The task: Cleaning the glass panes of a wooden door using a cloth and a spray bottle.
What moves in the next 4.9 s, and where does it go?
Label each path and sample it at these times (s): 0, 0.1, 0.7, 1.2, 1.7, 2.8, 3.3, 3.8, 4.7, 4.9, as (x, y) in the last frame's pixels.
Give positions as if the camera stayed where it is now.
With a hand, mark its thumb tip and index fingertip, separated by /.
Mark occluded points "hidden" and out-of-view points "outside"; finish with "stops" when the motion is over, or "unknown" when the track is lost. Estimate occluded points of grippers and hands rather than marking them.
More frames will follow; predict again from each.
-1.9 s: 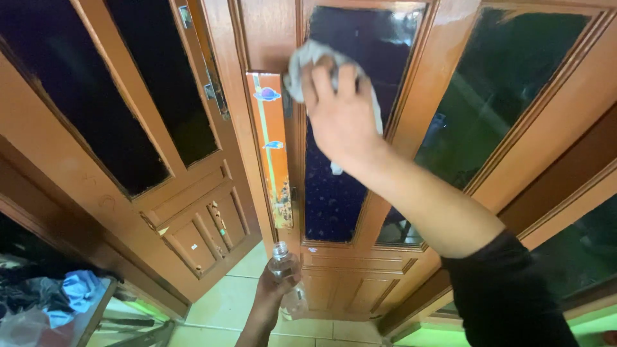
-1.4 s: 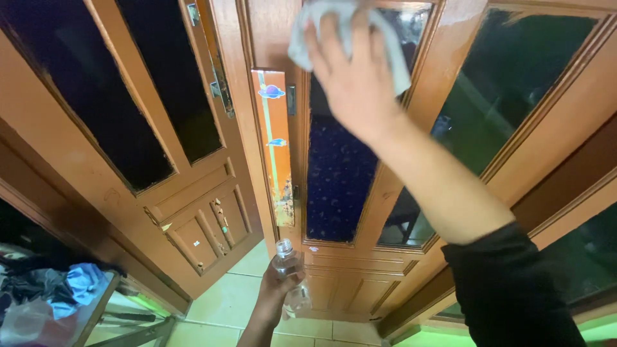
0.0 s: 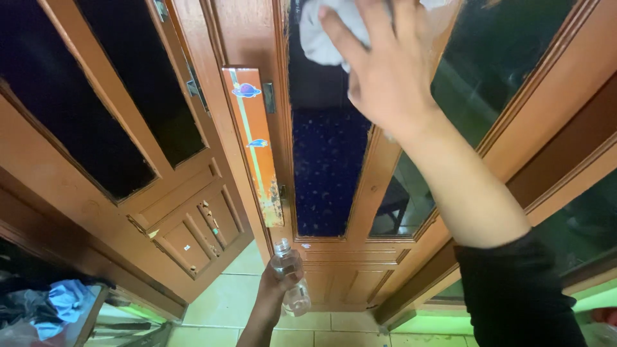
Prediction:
white cleaning cloth: (339, 31) (346, 33) (319, 154) (323, 191) (315, 221) (297, 246) (316, 229) (318, 71) (321, 184) (320, 186)
clear plastic bottle: (290, 278) (292, 276) (285, 279) (287, 280) (287, 279) (301, 277) (284, 287) (278, 283) stops
left hand: (298, 274)/(294, 254) (297, 277)/(293, 254) (293, 275)/(286, 256) (293, 277)/(287, 257) (294, 277)/(288, 256) (311, 282)/(296, 240) (288, 298)/(291, 255) (283, 288)/(280, 243) (287, 287)/(286, 249) (287, 281)/(282, 248)
right hand: (369, 72)/(334, 23) (353, 62)/(318, 23) (303, 172)/(288, 150) (313, 206)/(298, 190) (325, 242)/(305, 220) (327, 274)/(323, 217) (323, 234)/(319, 207) (289, 75)/(272, 37) (319, 202)/(299, 191) (323, 203)/(307, 194)

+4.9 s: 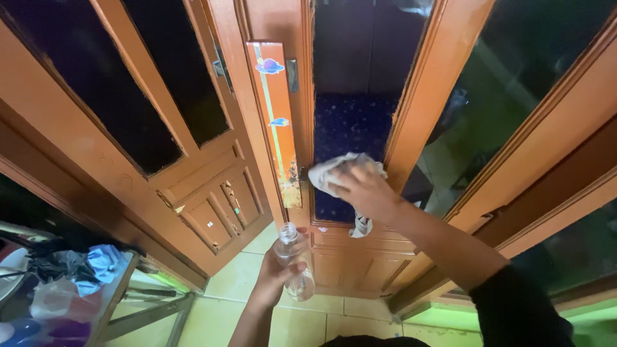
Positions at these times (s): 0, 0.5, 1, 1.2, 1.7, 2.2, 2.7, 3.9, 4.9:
white cleaning cloth: (345, 174) (359, 31) (348, 137) (341, 169) (357, 176) (350, 71) (338, 164) (333, 229) (429, 200)
clear plastic bottle: (295, 263) (293, 258) (293, 259) (292, 259) (294, 261) (294, 262) (292, 261) (280, 264) (302, 263)
left hand: (303, 266)/(300, 233) (300, 259)/(297, 232) (301, 258)/(298, 233) (301, 260)/(297, 235) (301, 262)/(299, 238) (300, 263)/(298, 238) (300, 262)/(296, 238) (289, 267)/(285, 241) (310, 265)/(309, 240)
right hand: (347, 193)/(331, 181) (326, 77)/(311, 7) (329, 179)/(314, 142) (343, 203)/(316, 175) (366, 194)/(342, 181) (348, 111)/(320, 45) (335, 175)/(310, 162) (331, 255)/(321, 231) (458, 214)/(432, 191)

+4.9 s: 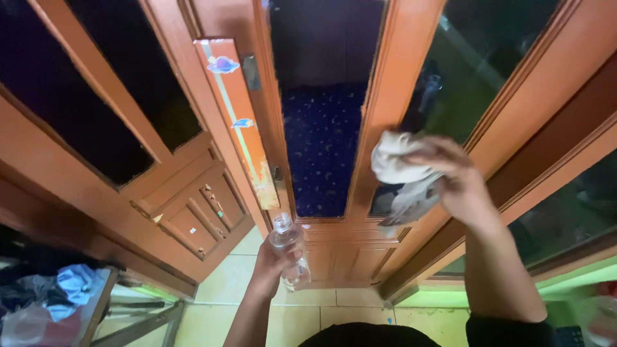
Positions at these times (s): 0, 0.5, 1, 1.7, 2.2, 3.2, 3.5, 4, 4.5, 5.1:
white cleaning cloth: (407, 172) (538, 13) (450, 149) (575, 52) (500, 56) (387, 207) (381, 219) (379, 238) (370, 246) (369, 275)
clear plastic bottle: (290, 253) (328, 240) (352, 237) (345, 238) (343, 239) (327, 245) (320, 249) (309, 259) (300, 269) (294, 292)
left hand: (298, 254)/(295, 229) (336, 240)/(332, 217) (361, 238)/(356, 215) (354, 238)/(347, 216) (353, 242)/(346, 218) (337, 248)/(331, 224) (328, 254)/(321, 227) (317, 259)/(309, 237) (308, 272)/(302, 247) (302, 294)/(302, 267)
right hand: (437, 181)/(408, 162) (511, 36)/outside (441, 167)/(417, 148) (599, 3)/outside (479, 97)/(462, 61) (386, 224)/(372, 212) (387, 241)/(369, 225) (384, 242)/(375, 231) (383, 241)/(373, 227) (389, 261)/(377, 253)

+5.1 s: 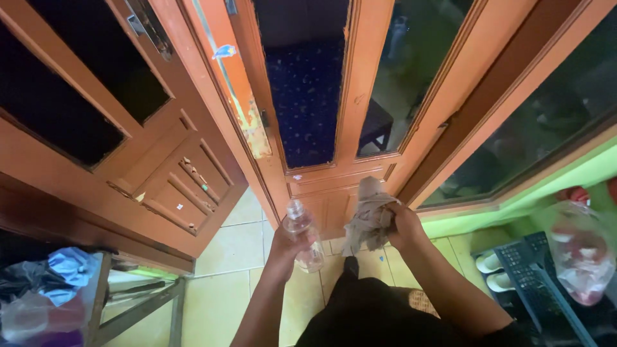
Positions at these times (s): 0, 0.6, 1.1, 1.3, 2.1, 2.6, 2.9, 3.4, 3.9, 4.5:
white cleaning cloth: (369, 217) (395, 212) (462, 183) (494, 181) (505, 153) (513, 146) (507, 136) (501, 172) (559, 115) (480, 119)
clear plastic bottle: (304, 237) (342, 221) (427, 198) (459, 192) (493, 158) (457, 157) (476, 136) (441, 134) (478, 185) (485, 145)
left hand: (313, 237)/(307, 215) (351, 225)/(344, 200) (435, 201)/(428, 170) (469, 198)/(464, 172) (506, 167)/(497, 137) (469, 163)/(460, 136) (482, 136)/(480, 111) (453, 133)/(450, 116) (485, 200)/(503, 151) (497, 163)/(494, 118)
right hand: (387, 200)/(375, 195) (418, 198)/(402, 194) (493, 170)/(468, 161) (520, 172)/(490, 156) (492, 184)/(491, 157) (554, 142)/(549, 111) (531, 141)/(527, 126) (552, 133)/(537, 130) outside/(580, 76) (524, 170)/(546, 127)

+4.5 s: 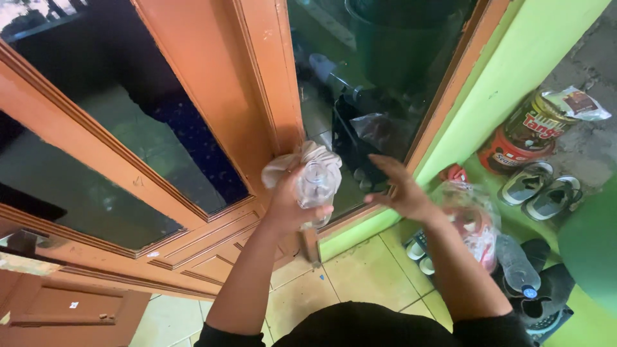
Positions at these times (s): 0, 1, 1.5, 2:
white cleaning cloth: (304, 169) (372, 172) (361, 162) (368, 149)
clear plastic bottle: (315, 193) (313, 181) (322, 162) (333, 160)
left hand: (330, 208)/(316, 164) (323, 202)/(314, 171) (336, 172)/(335, 156) (352, 174)/(344, 146)
right hand: (369, 199)/(376, 154) (376, 169)/(375, 151) (366, 160)/(359, 148) (373, 147)/(368, 134)

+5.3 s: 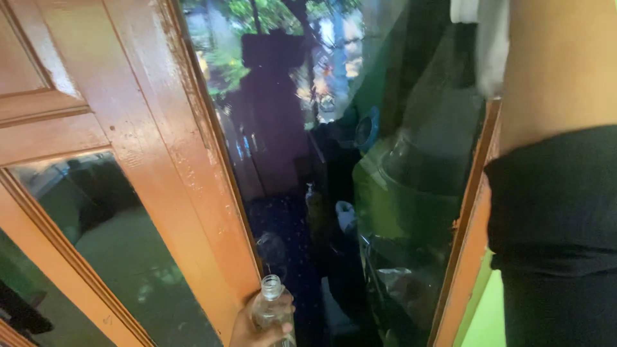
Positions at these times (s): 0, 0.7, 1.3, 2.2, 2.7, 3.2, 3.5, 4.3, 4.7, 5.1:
white cleaning cloth: hidden (387, 187) (332, 92) (307, 145) (295, 170) (327, 267) (408, 205) (441, 210) (358, 260) (450, 140)
clear plastic bottle: (274, 316) (256, 323) (246, 332) (234, 346) outside outside outside outside outside outside
left hand: (286, 325)/(281, 289) (267, 326)/(264, 290) (258, 334)/(256, 306) outside/(242, 318) outside/(247, 318) outside/(250, 329) outside/(238, 334) outside/(257, 332) outside/(260, 337) outside

